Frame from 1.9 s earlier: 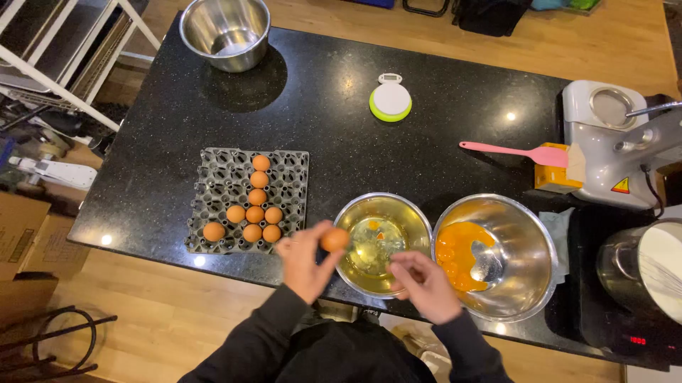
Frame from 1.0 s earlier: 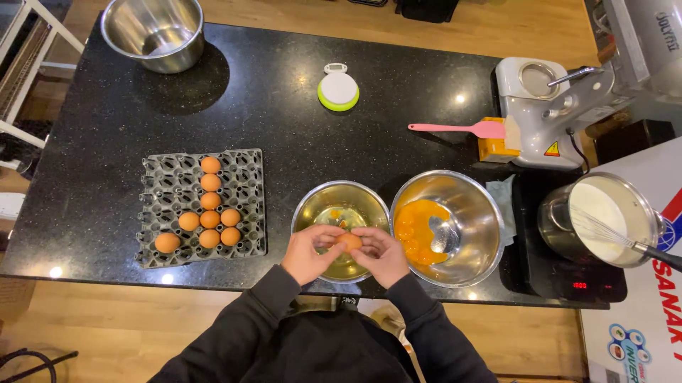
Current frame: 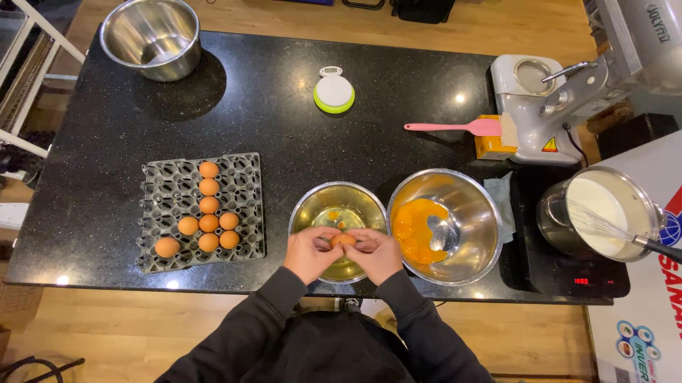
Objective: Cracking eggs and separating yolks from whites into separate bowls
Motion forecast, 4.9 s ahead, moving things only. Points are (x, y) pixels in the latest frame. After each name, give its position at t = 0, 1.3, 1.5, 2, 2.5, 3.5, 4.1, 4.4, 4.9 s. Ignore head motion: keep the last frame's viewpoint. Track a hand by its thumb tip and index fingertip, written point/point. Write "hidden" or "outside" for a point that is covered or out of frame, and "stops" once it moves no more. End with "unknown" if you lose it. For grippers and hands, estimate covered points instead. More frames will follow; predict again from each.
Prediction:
brown egg: (343, 242) (341, 234) (341, 233) (347, 226) (349, 226) (348, 229) (354, 225) (356, 223) (350, 222)
left hand: (339, 249)/(339, 233) (327, 232)/(331, 218) (323, 230)/(326, 215) (326, 234)/(328, 216) (337, 234)/(334, 217) (334, 232)/(340, 217) (318, 222)/(323, 208) (337, 230)/(341, 214) (337, 225)/(337, 206)
right hand: (343, 250)/(348, 232) (353, 243)/(356, 223) (354, 242)/(357, 222) (360, 236)/(363, 216) (353, 237)/(359, 215) (363, 224)/(355, 219) (371, 223)/(363, 215) (370, 218)/(364, 206) (363, 220)/(364, 209)

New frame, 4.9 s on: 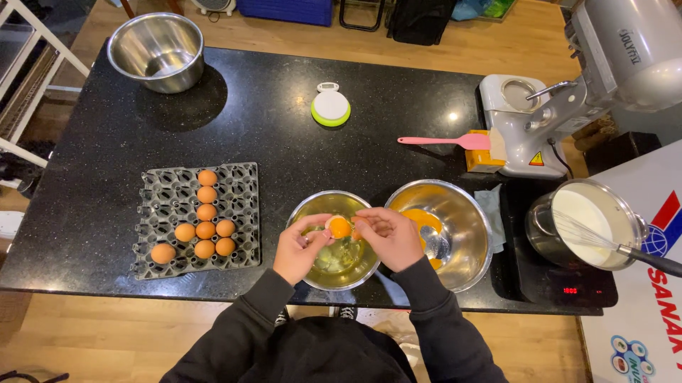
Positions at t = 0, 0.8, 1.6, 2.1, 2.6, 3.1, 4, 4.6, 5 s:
brown egg: (343, 228) (338, 223) (369, 200) (369, 203) (368, 201) (353, 214) (339, 215) (344, 207) (398, 213)
left hand: (330, 231)/(331, 213) (325, 224)/(328, 209) (353, 198)/(361, 184) (358, 199)/(368, 188) (341, 194)/(348, 179) (331, 220)/(332, 205) (323, 219)/(323, 208) stops
right hand: (355, 225)/(356, 215) (354, 217)/(344, 212) (384, 194)/(375, 189) (377, 198)/(366, 194) (381, 192)/(371, 188) (368, 205)/(359, 201) (351, 205)/(342, 203) (357, 194)/(346, 194) (408, 203)/(401, 200)

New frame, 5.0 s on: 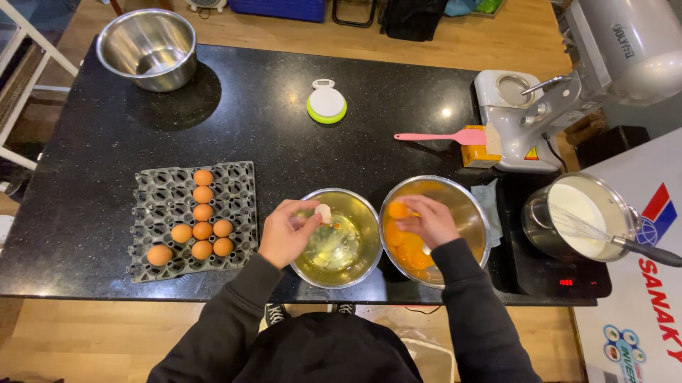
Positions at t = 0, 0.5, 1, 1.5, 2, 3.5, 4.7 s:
brown egg: (397, 210) (405, 224) (453, 269) hidden hidden hidden hidden
brown egg: (222, 229) (222, 229) (222, 229) (219, 227) (344, 243) (346, 236) (341, 224)
left hand: (319, 218)/(317, 204) (394, 224)/(398, 211) (400, 232)/(402, 206) (219, 235)/(226, 211) (345, 248)/(346, 215) (341, 246)/(338, 225) (329, 230)/(330, 208)
right hand: (407, 200)/(400, 196) (417, 222)/(414, 217) (465, 269)/(458, 256) outside (375, 270)/(387, 247) (344, 244)/(349, 224) (362, 230)/(360, 214)

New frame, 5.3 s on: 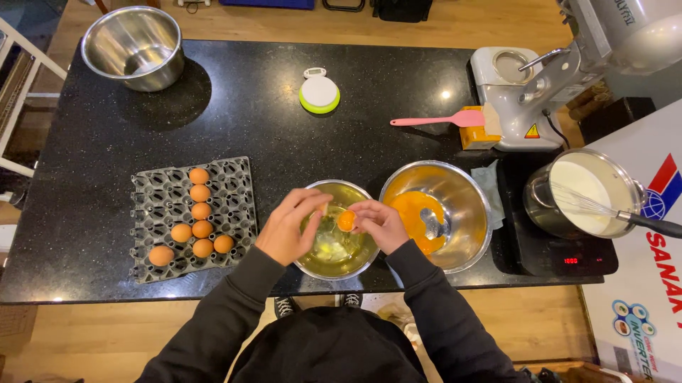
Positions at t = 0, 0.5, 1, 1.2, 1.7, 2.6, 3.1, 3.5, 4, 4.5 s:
brown egg: (342, 219) (342, 218) (334, 215) (335, 217) (352, 216) (335, 223) (421, 263) (453, 360) hidden hidden
brown egg: (223, 244) (223, 244) (223, 244) (223, 244) (223, 244) (223, 244) (223, 244) (220, 243) (304, 235) (376, 249)
left hand: (319, 213)/(332, 199) (327, 224)/(332, 205) (321, 223)/(323, 205) (322, 223)/(327, 204) (320, 225)/(327, 208) (336, 230)/(336, 214) (234, 220)/(224, 213) (225, 263)/(225, 232) (305, 249)/(293, 212) (356, 242)/(345, 220)
right hand: (355, 221)/(349, 208) (352, 219)/(349, 205) (358, 223)/(355, 208) (353, 221)/(347, 208) (366, 215)/(360, 203) (345, 224)/(342, 207) (428, 269)/(426, 256) outside (401, 275)/(410, 260) (371, 259)/(368, 243)

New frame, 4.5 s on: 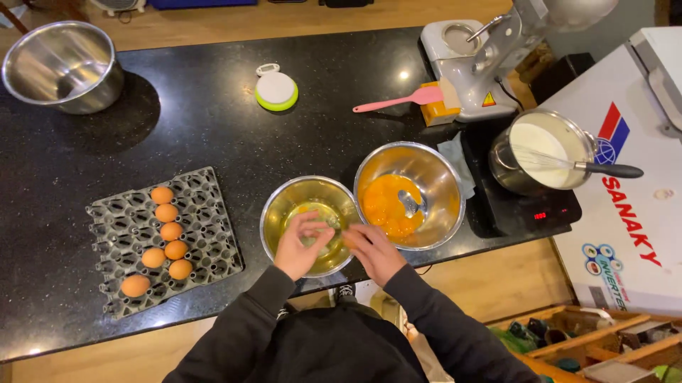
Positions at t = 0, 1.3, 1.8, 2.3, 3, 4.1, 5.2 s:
brown egg: (353, 238) (317, 224) (316, 216) (315, 209) stops
left hand: (332, 235)/(318, 216) (319, 235)/(313, 217) (314, 221)/(307, 208) (300, 210)/(291, 193) (304, 219)/(303, 199) stops
right hand: (350, 249)/(343, 234) (321, 235)/(319, 216) (327, 224)/(324, 205) (327, 221)/(329, 200) (324, 214)/(318, 193) (326, 216)/(330, 195) (331, 214)/(332, 192)

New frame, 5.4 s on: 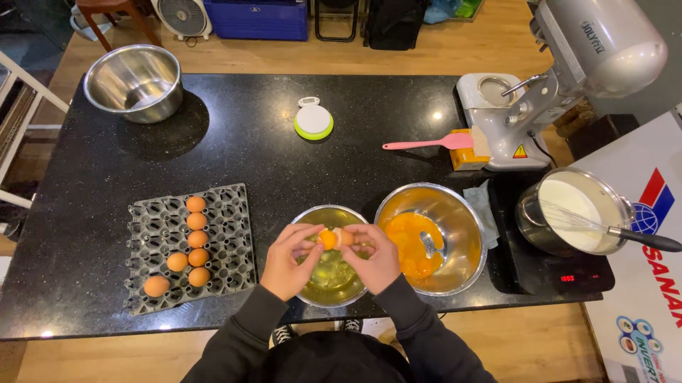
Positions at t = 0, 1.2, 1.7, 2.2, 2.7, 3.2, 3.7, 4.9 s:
brown egg: (334, 238) (335, 251) (329, 256) (330, 255) (329, 255) (328, 255) (329, 255) (339, 250)
left hand: (320, 247)/(322, 226) (316, 258)/(323, 241) (318, 265)/(325, 248) (316, 262)/(323, 245) (317, 260)/(322, 244) (316, 261)/(321, 244) (316, 260)/(321, 243) (323, 258)/(326, 241)
right hand: (342, 250)/(346, 230) (350, 252)/(342, 241) (342, 254)/(333, 242) (342, 254)/(333, 244) (343, 253)/(333, 245) (341, 254)/(331, 243) (342, 254)/(333, 245) (354, 246)/(343, 236)

